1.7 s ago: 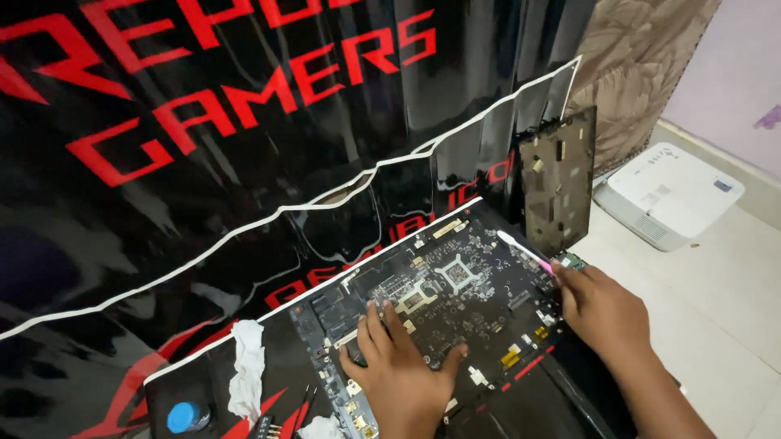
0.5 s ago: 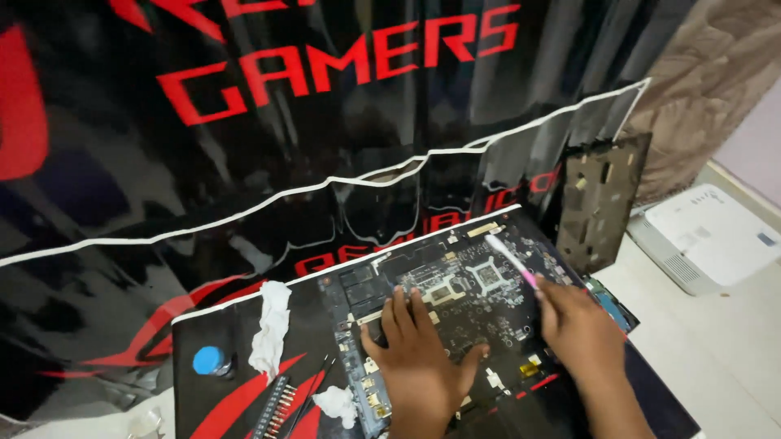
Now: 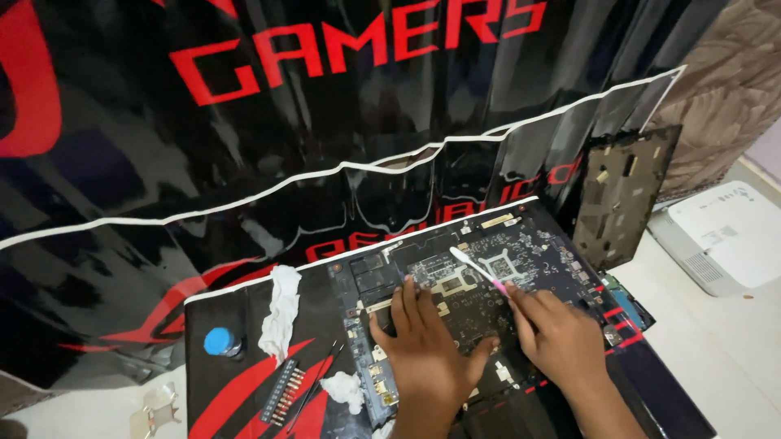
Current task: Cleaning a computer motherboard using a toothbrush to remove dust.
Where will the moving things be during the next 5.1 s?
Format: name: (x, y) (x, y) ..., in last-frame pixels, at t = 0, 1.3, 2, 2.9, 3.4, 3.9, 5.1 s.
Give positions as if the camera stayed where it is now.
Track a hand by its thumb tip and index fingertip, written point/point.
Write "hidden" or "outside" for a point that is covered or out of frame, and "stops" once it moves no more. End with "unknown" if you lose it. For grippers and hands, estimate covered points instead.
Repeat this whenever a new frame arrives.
pink and white toothbrush: (493, 280) (461, 286) (494, 273) (482, 288) (483, 287) (489, 282) (492, 277)
left hand: (496, 337)/(427, 296) (496, 341)/(425, 299) (508, 343)/(448, 293) (502, 335)/(435, 291) (505, 336)/(437, 287) (507, 336)/(439, 294) (507, 336)/(443, 296)
right hand: (520, 303)/(515, 286) (490, 307)/(487, 294) (519, 288)/(526, 285) (507, 292)/(512, 288) (507, 291)/(511, 287) (512, 287)/(517, 284) (515, 283)/(521, 284)

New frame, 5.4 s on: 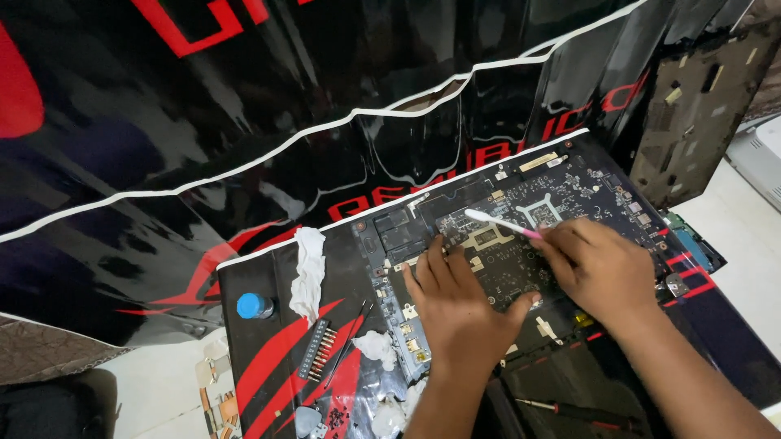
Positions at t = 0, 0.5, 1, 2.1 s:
pink and white toothbrush: (521, 230) (536, 225) (555, 213) (556, 260)
right hand: (546, 236)/(552, 236) (562, 231)/(570, 233) (580, 222)/(593, 226) (577, 276)/(582, 267)

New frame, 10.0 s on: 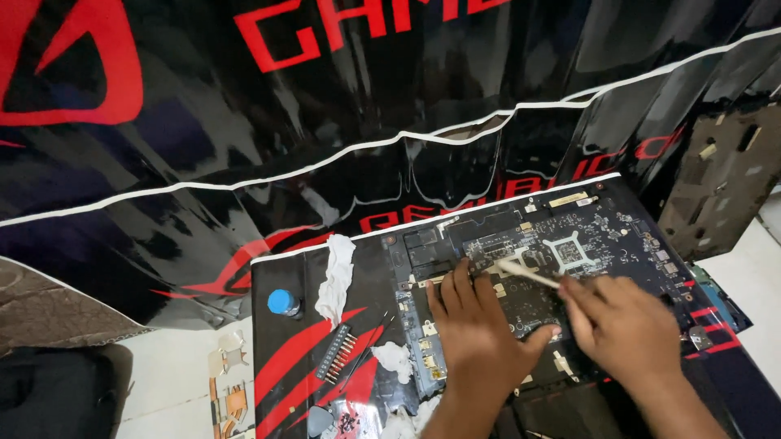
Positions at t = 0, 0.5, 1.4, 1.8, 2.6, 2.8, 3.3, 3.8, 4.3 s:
left hand: (555, 322)/(486, 280) (557, 323)/(486, 282) (555, 326)/(487, 281) (549, 327)/(491, 272) (571, 324)/(497, 282) (563, 325)/(481, 280) (554, 329)/(486, 285) (558, 333)/(488, 275) (558, 322)/(487, 271)
right hand: (575, 289)/(572, 277) (579, 279)/(574, 267) (575, 288)/(572, 277) (574, 280)/(568, 263) (571, 303)/(566, 286) (574, 300)/(566, 275) (580, 293)/(576, 274) (588, 301)/(581, 277) (586, 296)/(579, 275)

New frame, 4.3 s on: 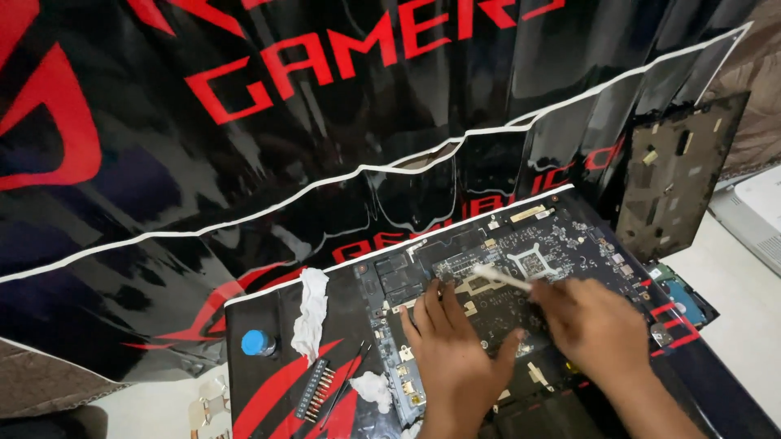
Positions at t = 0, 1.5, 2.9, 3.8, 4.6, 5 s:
pink and white toothbrush: (527, 287) (520, 281) (519, 277) (569, 264) (522, 278) (509, 293)
left hand: (523, 331)/(453, 289) (515, 330)/(457, 288) (551, 350)/(490, 296) (547, 357)/(491, 300) (538, 349)/(480, 300) (533, 351)/(481, 300)
right hand: (549, 303)/(540, 284) (554, 311)/(531, 279) (547, 307)/(526, 272) (590, 291)/(581, 265) (544, 289)/(536, 275) (533, 307)/(519, 287)

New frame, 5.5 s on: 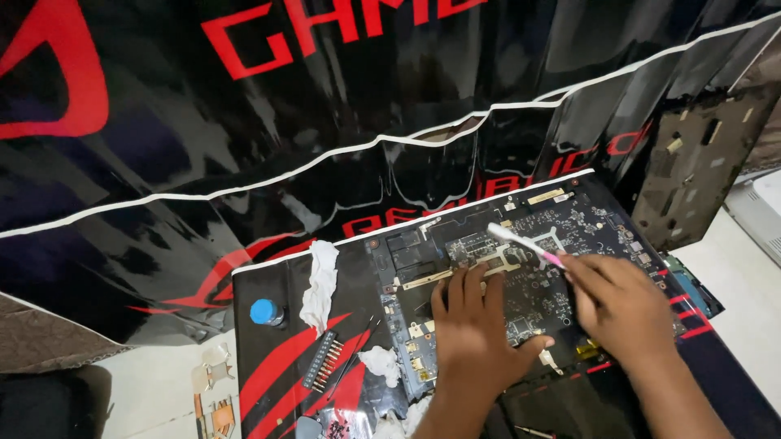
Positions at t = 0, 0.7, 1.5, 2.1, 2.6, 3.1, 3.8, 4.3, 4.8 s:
pink and white toothbrush: (544, 255) (514, 267) (519, 268) (563, 251) (576, 248) (583, 243) (559, 266) (595, 300) (652, 361)
left hand: (559, 331)/(500, 279) (559, 335)/(502, 276) (558, 334)/(501, 278) (561, 336)/(504, 277) (559, 335)/(502, 279) (561, 333)/(501, 277) (559, 334)/(507, 275) (563, 335)/(509, 274) (562, 347)/(508, 281)
right hand: (582, 277)/(567, 256) (563, 299)/(530, 273) (573, 304)/(538, 272) (609, 288)/(586, 258) (623, 281)/(598, 255) (628, 277)/(612, 255) (580, 288)/(586, 273) (628, 322)/(627, 310) (679, 397)/(685, 389)

